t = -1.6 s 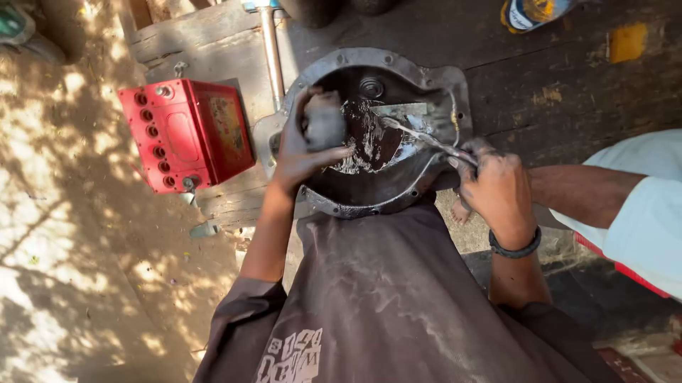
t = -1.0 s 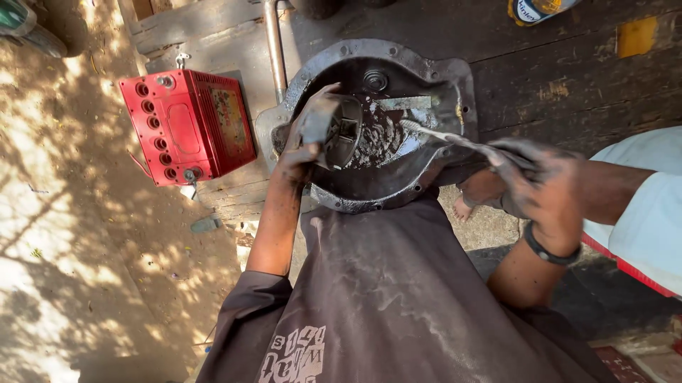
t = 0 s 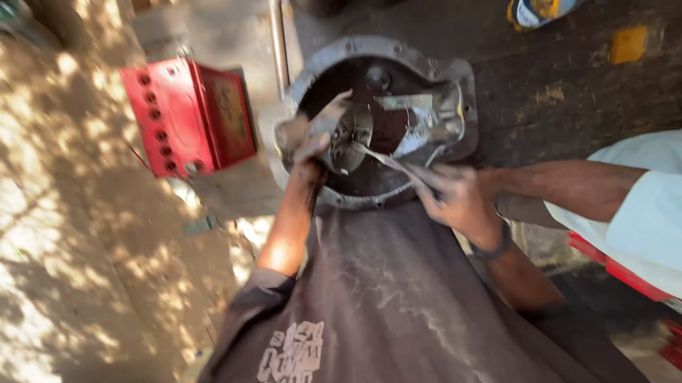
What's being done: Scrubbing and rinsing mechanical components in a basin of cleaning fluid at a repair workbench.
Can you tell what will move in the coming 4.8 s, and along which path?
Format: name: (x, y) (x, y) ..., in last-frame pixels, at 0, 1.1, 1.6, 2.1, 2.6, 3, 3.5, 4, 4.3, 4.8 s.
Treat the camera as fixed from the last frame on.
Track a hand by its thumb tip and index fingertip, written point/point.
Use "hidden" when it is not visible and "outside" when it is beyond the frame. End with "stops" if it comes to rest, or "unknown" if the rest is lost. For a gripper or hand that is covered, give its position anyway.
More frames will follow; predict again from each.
round metal motor end housing: (343, 138) (342, 125) (337, 125) (350, 123) (349, 126) (345, 146) (338, 144) (334, 136) (333, 136) (344, 131)
greasy toothbrush: (394, 164) (395, 164) (393, 141) (405, 159) (403, 165) (404, 142) (409, 140) (399, 142) (383, 163) (393, 161)
left hand: (324, 141)/(349, 93) (333, 141)/(337, 84) (319, 126)/(342, 84) (336, 125)/(353, 85) (336, 125)/(346, 103) (336, 144)/(337, 122) (325, 144)/(336, 118) (321, 136)/(328, 114) (322, 137)/(326, 115) (334, 135)/(345, 94)
right hand: (417, 182)/(412, 164) (414, 185)/(411, 167) (425, 163)/(417, 145) (415, 174)/(410, 161) (409, 180)/(401, 161) (416, 154)/(414, 141) (427, 150)/(425, 139) (419, 154)/(416, 139) (398, 176)/(391, 161) (415, 174)/(412, 166)

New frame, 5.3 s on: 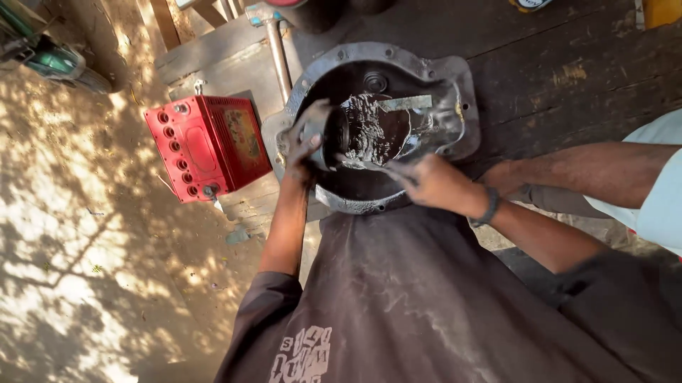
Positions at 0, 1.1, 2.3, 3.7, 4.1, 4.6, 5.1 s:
round metal motor end housing: (325, 137) (348, 146) (322, 142) (341, 147) (339, 153) (338, 147) (331, 149)
greasy toothbrush: (379, 168) (364, 107) (381, 116) (347, 163) (359, 152) (359, 172) (361, 160)
left hand: (316, 140)/(326, 104) (372, 177)/(317, 108) (282, 144)/(315, 122) (324, 130)/(348, 130) (324, 130)/(345, 123) (313, 125)/(341, 125) (302, 125)/(333, 123)
right hand: (395, 179)/(389, 166) (394, 145)/(396, 148) (393, 149)/(399, 124) (382, 174)/(339, 155) (392, 159)/(355, 144) (400, 173)/(358, 163) (403, 163)/(360, 152)

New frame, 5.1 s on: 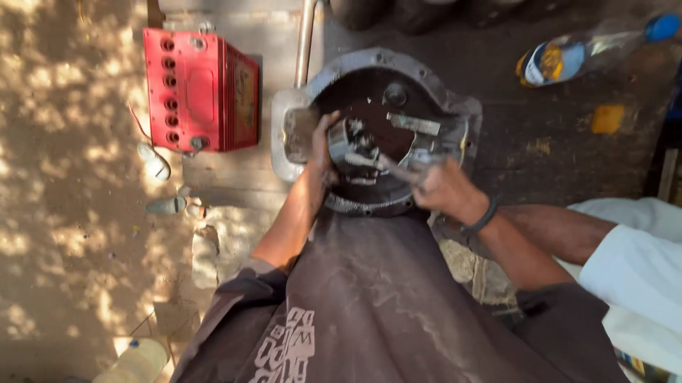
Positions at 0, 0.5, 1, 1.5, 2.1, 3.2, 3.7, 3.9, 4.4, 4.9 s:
round metal motor end housing: (351, 146) (349, 148) (339, 127) (346, 119) (344, 137) (342, 131) (345, 120) (345, 120) (348, 128) (358, 131)
greasy toothbrush: (384, 166) (408, 157) (371, 163) (359, 163) (365, 171) (382, 160) (354, 172) (381, 165) (392, 165) (365, 160)
left hand: (331, 112)/(361, 121) (323, 124)/(344, 123) (313, 129)/(337, 105) (314, 121)/(345, 94) (312, 148)/(360, 116) (321, 142)/(340, 95) (308, 117)/(337, 99) (294, 107)/(343, 84) (305, 108)/(344, 97) (326, 119)/(348, 104)
right hand: (422, 181)/(386, 158) (418, 170)/(419, 158) (382, 189)/(377, 158) (380, 186)/(369, 155) (392, 191)/(378, 158) (397, 189)/(395, 150) (373, 195)/(366, 161) (389, 189)/(389, 164) (404, 184)/(410, 177) (383, 198)/(377, 158)

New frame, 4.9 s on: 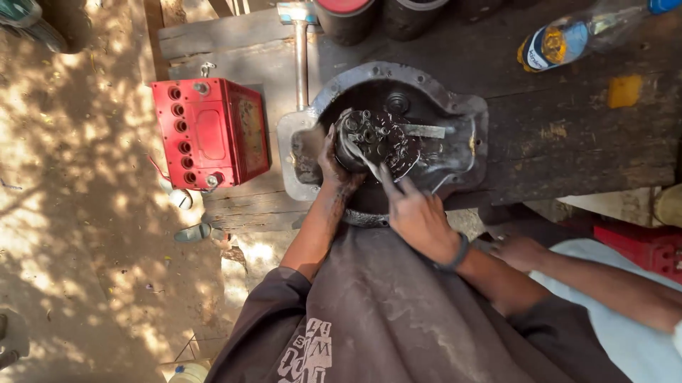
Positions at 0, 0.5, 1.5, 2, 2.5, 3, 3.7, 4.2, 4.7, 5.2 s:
round metal motor end housing: (361, 139) (363, 141) (354, 141) (345, 147) (350, 145) (360, 137) (350, 135) stops
greasy toothbrush: (372, 167) (365, 159) (411, 162) (405, 156) (388, 165) (372, 153) (366, 159) (371, 166) (361, 140) (368, 129)
left hand: (328, 133)/(348, 116) (337, 128)/(353, 118) (319, 132)/(347, 113) (309, 149)/(340, 110) (329, 157)/(339, 111) (340, 146)/(358, 118) (328, 145)/(345, 113) (319, 146)/(331, 131) (323, 147)/(341, 107) (331, 152)/(338, 107)
right hand: (395, 201)/(383, 163) (384, 201)/(381, 159) (428, 193)/(421, 159) (424, 182)/(423, 176) (405, 197)/(397, 161) (391, 187)/(387, 152) (386, 199)/(379, 159) (389, 207)/(383, 169) (384, 174)/(377, 138) (382, 178)/(384, 133)

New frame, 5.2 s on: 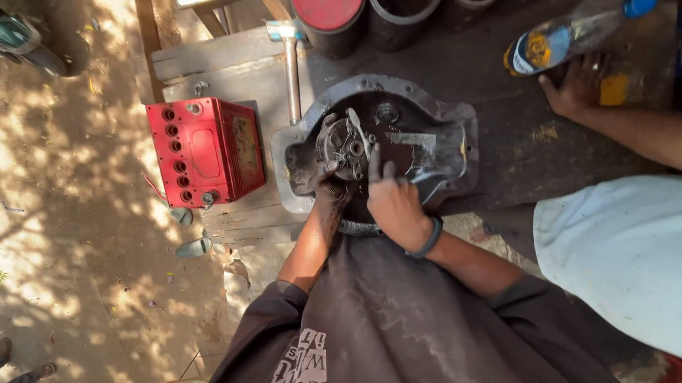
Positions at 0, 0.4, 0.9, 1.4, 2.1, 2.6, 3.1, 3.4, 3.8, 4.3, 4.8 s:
round metal motor end housing: (346, 148) (342, 152) (338, 151) (346, 163) (372, 166) (364, 163) (365, 169) (363, 171) (363, 166) (366, 168) (354, 157)
greasy toothbrush: (365, 143) (370, 169) (392, 163) (377, 148) (401, 146) (405, 180) (394, 170) (393, 169) (398, 176) (393, 163) (394, 175)
left hand: (330, 167)/(336, 122) (328, 169)/(338, 134) (302, 152)/(327, 129) (317, 168)/(347, 120) (349, 171)/(377, 144) (338, 168)/(371, 135) (340, 178)/(360, 130) (339, 180)/(359, 133) (340, 180)/(356, 129) (346, 180)/(355, 132) (330, 171)/(350, 132)
right hand: (381, 190)/(381, 146) (386, 205)/(387, 165) (401, 192)/(405, 189) (401, 180)/(389, 144) (414, 184)/(413, 148) (418, 218)/(418, 184) (405, 217)/(408, 172) (403, 217)/(406, 171) (409, 227)/(414, 182) (402, 207)/(407, 165) (412, 227)/(411, 178)

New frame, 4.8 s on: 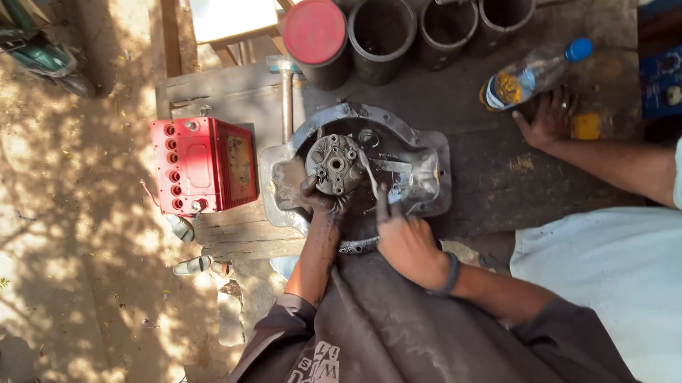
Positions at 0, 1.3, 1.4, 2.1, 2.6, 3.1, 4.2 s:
round metal motor end housing: (336, 164) (338, 170) (341, 167) (350, 160) (350, 157) (342, 163) (332, 169)
greasy toothbrush: (373, 181) (369, 172) (360, 153) (361, 163) (355, 167) (386, 147) (349, 161)
left hand: (312, 176)/(333, 141) (336, 182)/(337, 153) (337, 180)/(345, 157) (355, 174)/(353, 158) (353, 172)/(350, 154) (344, 175)/(339, 158) (335, 183)/(328, 156)
right hand: (390, 231)/(389, 183) (384, 203)/(377, 164) (380, 196)/(373, 160) (384, 197)/(377, 158) (376, 201)/(368, 157) (404, 176)/(397, 147) (378, 195)/(361, 158)

